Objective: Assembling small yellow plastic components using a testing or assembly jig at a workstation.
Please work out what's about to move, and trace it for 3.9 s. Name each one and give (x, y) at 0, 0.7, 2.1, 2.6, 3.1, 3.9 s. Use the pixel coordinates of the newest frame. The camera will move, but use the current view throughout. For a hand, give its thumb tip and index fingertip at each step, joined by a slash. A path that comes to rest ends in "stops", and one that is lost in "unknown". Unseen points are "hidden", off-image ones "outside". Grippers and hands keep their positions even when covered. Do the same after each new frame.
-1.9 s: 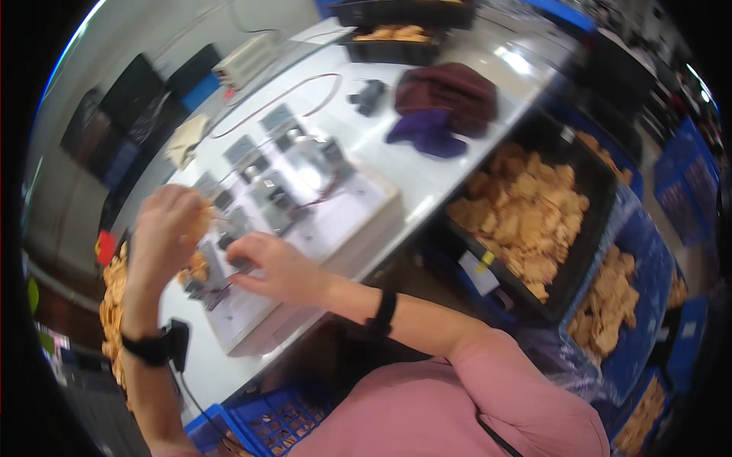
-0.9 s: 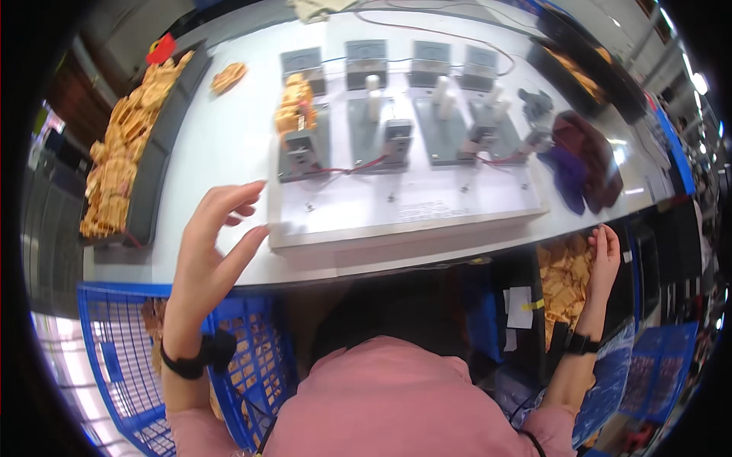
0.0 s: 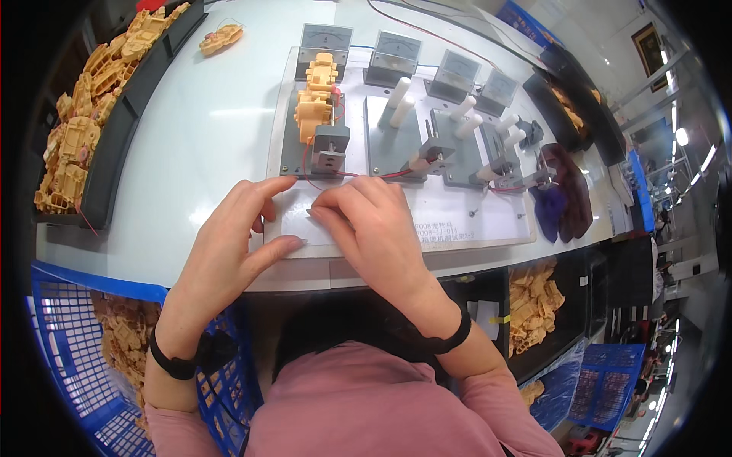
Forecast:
yellow plastic housing: (317, 98) (317, 98) (522, 278) hidden hidden hidden
left hand: (296, 243)/(292, 181) (295, 242)/(289, 182) (488, 259)/(515, 169) (193, 233)/(190, 149) (105, 309)/(106, 302) (223, 335)/(205, 322)
right hand: (322, 212)/(327, 207) (317, 219)/(324, 212) (528, 285)/(510, 273) (589, 269)/(586, 265) (593, 244)/(590, 242) (592, 217)/(591, 211)

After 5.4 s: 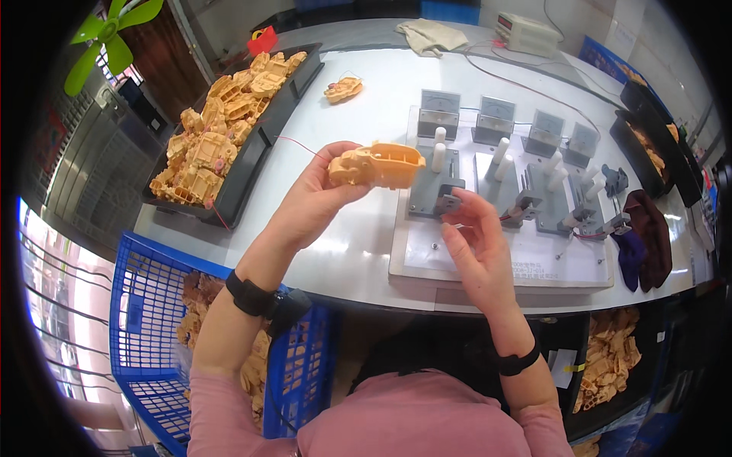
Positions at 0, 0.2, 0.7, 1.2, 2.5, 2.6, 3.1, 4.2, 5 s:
yellow plastic housing: (376, 167) (371, 141) (432, 119) (401, 105) (447, 162) (445, 165) (439, 156) stops
yellow plastic housing: hidden hidden hidden hidden hidden hidden hidden (226, 352) (321, 195)
left hand: (367, 185)/(360, 148) (364, 159)/(357, 127) (405, 127)/(430, 113) (396, 120)/(405, 87) (432, 163)/(467, 150) (434, 166)/(468, 153) (208, 245)/(207, 222) (220, 362)/(220, 344) (298, 171)/(334, 173)
right hand: (447, 232)/(458, 196) (441, 244)/(448, 218) (437, 245)/(445, 218) (437, 245)/(445, 218) (445, 246)/(453, 219) (447, 246)/(455, 219) (508, 199)/(514, 181) (506, 203)/(508, 182) (536, 234)/(547, 210)

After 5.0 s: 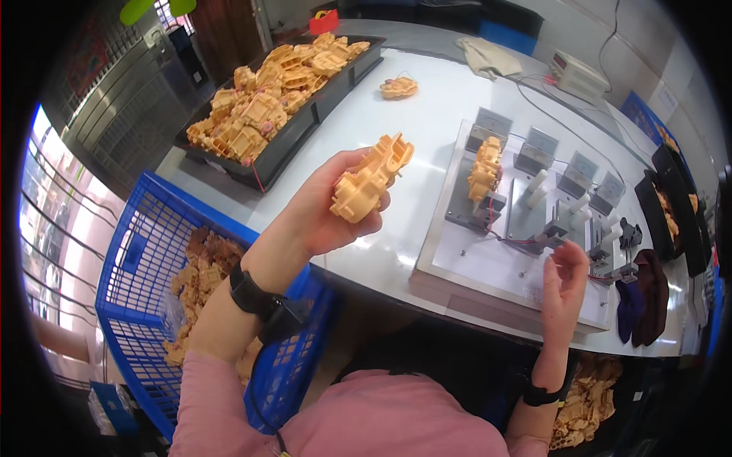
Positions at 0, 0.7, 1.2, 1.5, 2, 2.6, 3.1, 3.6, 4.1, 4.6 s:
yellow plastic housing: (371, 178) (419, 147) (530, 145) (531, 186) (542, 192) stops
left hand: (356, 149)/(389, 161) (421, 98)/(462, 126) (551, 127)/(536, 110) (559, 190)/(538, 150) (531, 143)/(513, 105) (229, 373)/(224, 371) (244, 386)/(242, 386) (245, 388)/(244, 388) (247, 387)/(249, 388) (241, 381)/(245, 383)
right hand: (553, 263)/(567, 245) (532, 260)/(549, 235) (530, 264)/(544, 248) (530, 264)/(543, 246) (538, 260)/(558, 241) (546, 259)/(558, 243) stops

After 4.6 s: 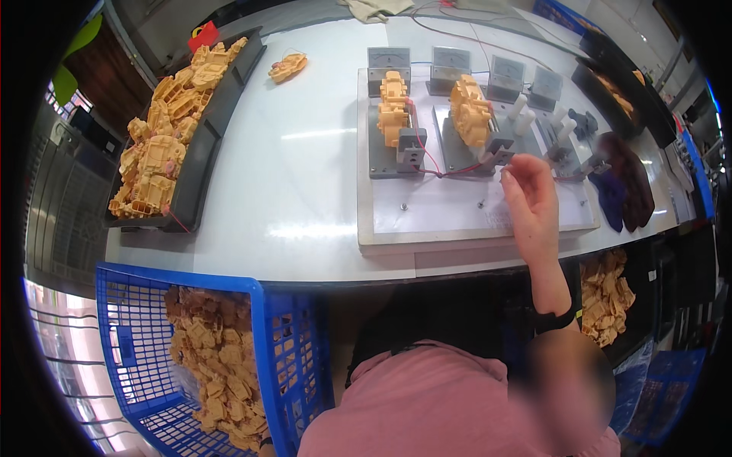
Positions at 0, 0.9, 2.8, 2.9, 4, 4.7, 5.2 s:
yellow plastic housing: hidden hidden (486, 43) (485, 44) (498, 64) (532, 115) (529, 118)
left hand: (275, 414)/(280, 413) (261, 409)/(269, 407) (482, 68)/(473, 22) (480, 69)/(474, 23) (478, 70)/(506, 56) (524, 116)/(544, 118) (432, 117)/(474, 69)
right hand: (507, 178)/(512, 157) (507, 178)/(512, 158) (539, 178)/(550, 156) (539, 178)/(550, 157) (544, 180)/(551, 173) (545, 179)/(551, 172) (555, 173)/(570, 156)

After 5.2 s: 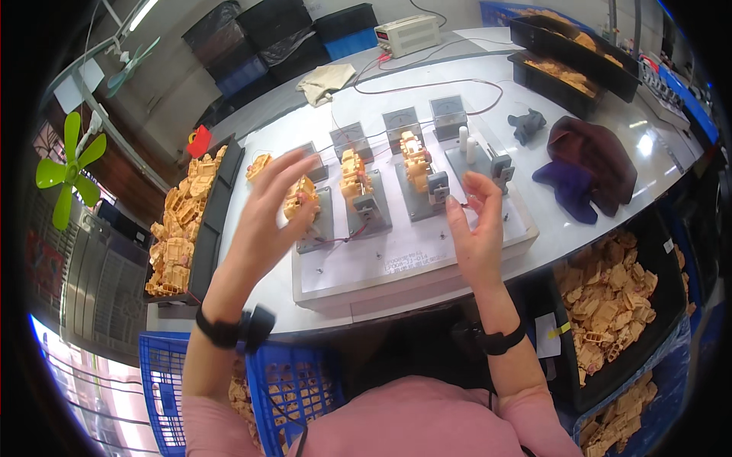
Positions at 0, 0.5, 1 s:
left hand: (307, 204)/(315, 159) (280, 283)/(265, 265) (282, 281)/(270, 260)
right hand: (450, 202)/(469, 176) (454, 194)/(469, 169) (455, 187)/(463, 167)

